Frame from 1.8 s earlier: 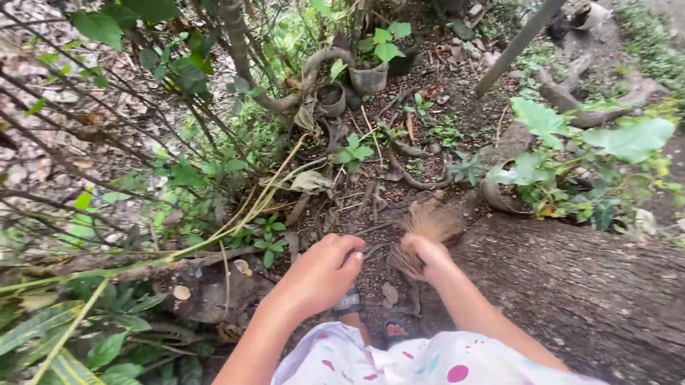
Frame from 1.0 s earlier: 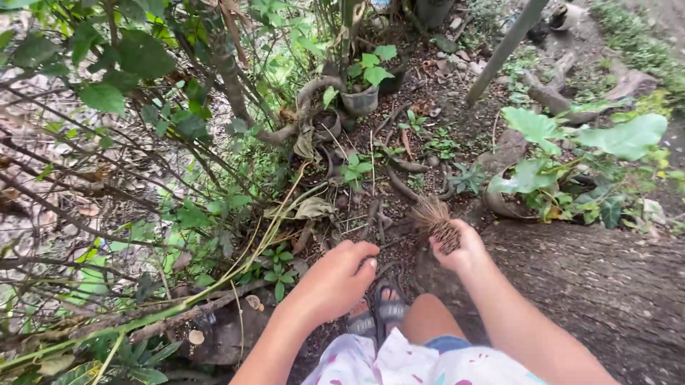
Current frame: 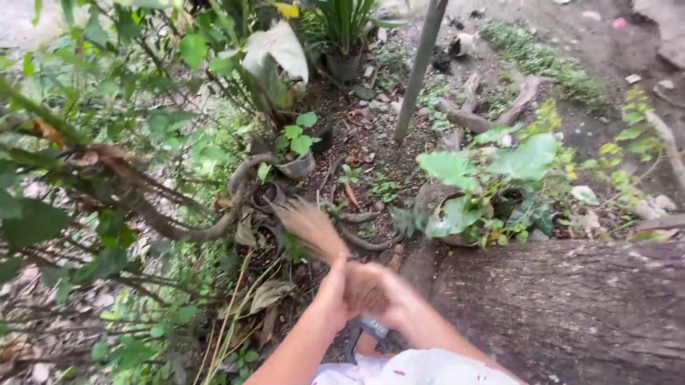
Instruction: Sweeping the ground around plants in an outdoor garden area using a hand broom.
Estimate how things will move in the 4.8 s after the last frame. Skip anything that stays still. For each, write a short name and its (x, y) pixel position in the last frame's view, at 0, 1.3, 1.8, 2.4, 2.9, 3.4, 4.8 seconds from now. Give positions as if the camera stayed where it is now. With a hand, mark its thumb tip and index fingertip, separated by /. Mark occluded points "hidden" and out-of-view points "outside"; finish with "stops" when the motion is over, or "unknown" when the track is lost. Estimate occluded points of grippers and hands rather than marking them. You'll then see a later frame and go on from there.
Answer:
stick hand broom with black band: (330, 248) (297, 217) (283, 208) (326, 147) (358, 129) (405, 49) (421, 97)
long tan dry leaf: (351, 195) (351, 195) (351, 195) hidden hidden outside (388, 55)
left hand: (347, 257)/(362, 267) (308, 221)/(311, 227) (291, 202)/(293, 206) (324, 158)/(326, 158) (363, 120)/(359, 126) (412, 64)/(405, 68) (394, 48)/(392, 59)
right hand: (364, 265)/(353, 269) (425, 278)/(408, 281) (412, 284)/(397, 288) (382, 209)/(369, 211) (438, 172)/(425, 177) (435, 78)/(424, 91) (418, 91)/(411, 97)

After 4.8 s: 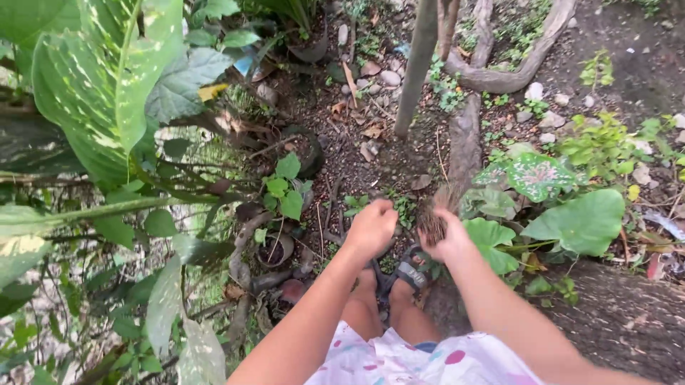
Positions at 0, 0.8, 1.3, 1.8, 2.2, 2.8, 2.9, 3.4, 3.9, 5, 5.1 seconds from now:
stick hand broom with black band: (435, 219) (367, 144) (343, 157) (354, 72) (332, 105) (337, 88) (344, 84) (345, 86) (370, 91) (514, 34) (520, 12)
left hand: (390, 214)/(388, 210) (339, 170)/(344, 164) (316, 177)/(324, 167) (321, 138)/(325, 131) (346, 107)/(350, 104) (356, 118)/(357, 111) (359, 114)/(360, 107) (356, 100)/(364, 87) (389, 85)/(398, 77) (510, 70)/(510, 79) (516, 70)/(515, 81)
right hand: (428, 211)/(420, 218) (371, 137)/(361, 141) (359, 160)/(352, 169) (347, 97)/(350, 99) (354, 92)/(348, 97) (352, 90)/(351, 96) (354, 79)/(350, 87) (360, 92)/(361, 91) (388, 116)/(383, 118) (525, 33)/(510, 37) (536, 29)/(523, 33)

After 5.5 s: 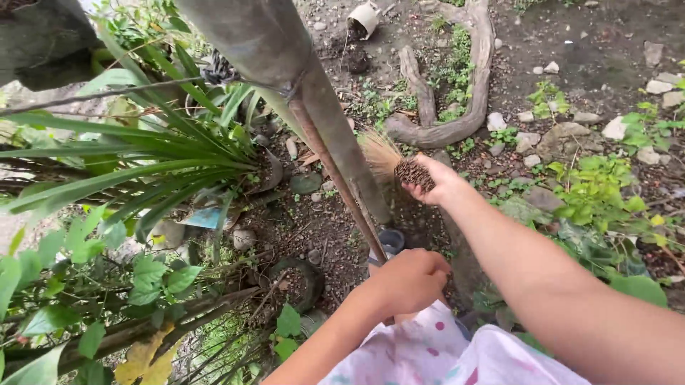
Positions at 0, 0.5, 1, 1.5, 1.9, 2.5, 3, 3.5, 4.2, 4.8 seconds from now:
stick hand broom with black band: (396, 164) (418, 161) (472, 187) outside outside hidden hidden hidden hidden hidden
left hand: (442, 275)/(448, 274) (441, 273)/(448, 271) (447, 262)/(439, 266) outside unknown
right hand: (416, 157)/(405, 167) (428, 160)/(420, 168) (488, 231)/(458, 233) outside outside unknown

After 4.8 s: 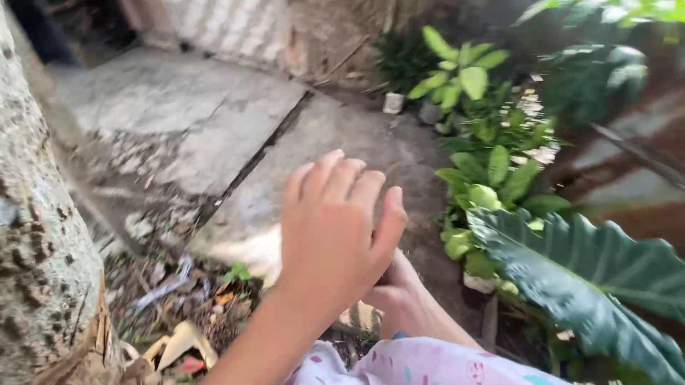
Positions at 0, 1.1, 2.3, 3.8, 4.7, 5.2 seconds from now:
stick hand broom with black band: hidden (323, 144) (207, 150) (168, 136) (155, 126) (172, 145)
left hand: (388, 198)/(377, 185) (326, 141)/(317, 138) (220, 143)/(221, 145) (220, 119)/(220, 118) (206, 125)/(205, 125) (173, 129)/(171, 130)
right hand: (370, 229)/(356, 232) (320, 149)/(324, 153) (200, 151)/(206, 152) (152, 130)/(153, 134) (157, 118)/(159, 127) (158, 145)/(164, 147)

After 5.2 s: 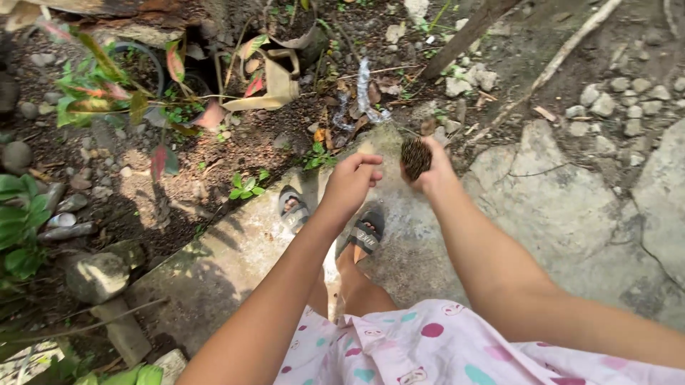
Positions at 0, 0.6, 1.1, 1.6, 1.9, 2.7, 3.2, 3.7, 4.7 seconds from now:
stick hand broom with black band: (416, 156) (413, 104) (386, 22) (358, 8) (322, 96) (355, 37) outside (332, 34) outside
crumpled whitish plastic wrapper: (364, 94) (364, 94) (364, 94) (364, 94) (364, 94) (364, 94) outside outside outside
left hand: (367, 167)/(379, 162) (338, 148)/(352, 147) (317, 102)/(331, 102) (314, 86)/(328, 88) (315, 68)/(328, 68) (336, 54)/(349, 52) (328, 48)/(342, 46) (328, 39)/(340, 39) outside
right hand: (425, 135)/(419, 143) (417, 82)/(409, 91) (392, 8)/(384, 17) (355, 37)/(356, 41) (337, 83)/(334, 91) (368, 53)/(364, 62) (381, 7)/(381, 13) (347, 38)/(344, 45) outside

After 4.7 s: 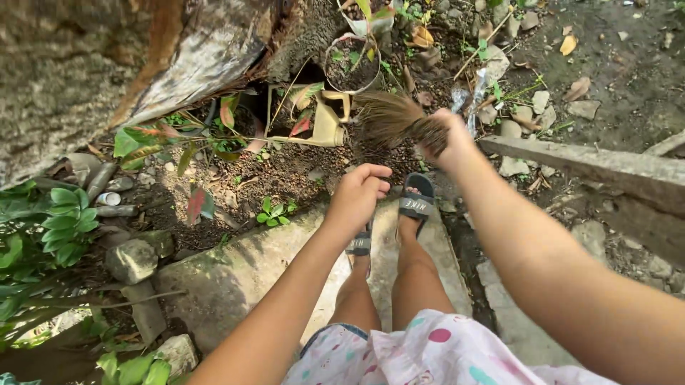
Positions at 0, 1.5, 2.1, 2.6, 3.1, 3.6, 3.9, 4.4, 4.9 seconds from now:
stick hand broom with black band: (405, 121) outside outside outside outside outside outside outside outside
crumpled whitish plastic wrapper: (473, 96) (473, 96) outside (581, 10) stops
left hand: (375, 179)/(389, 173) outside outside outside outside outside outside outside outside
right hand: (428, 116)/(424, 121) (541, 7)/(535, 19) outside outside outside outside outside outside outside

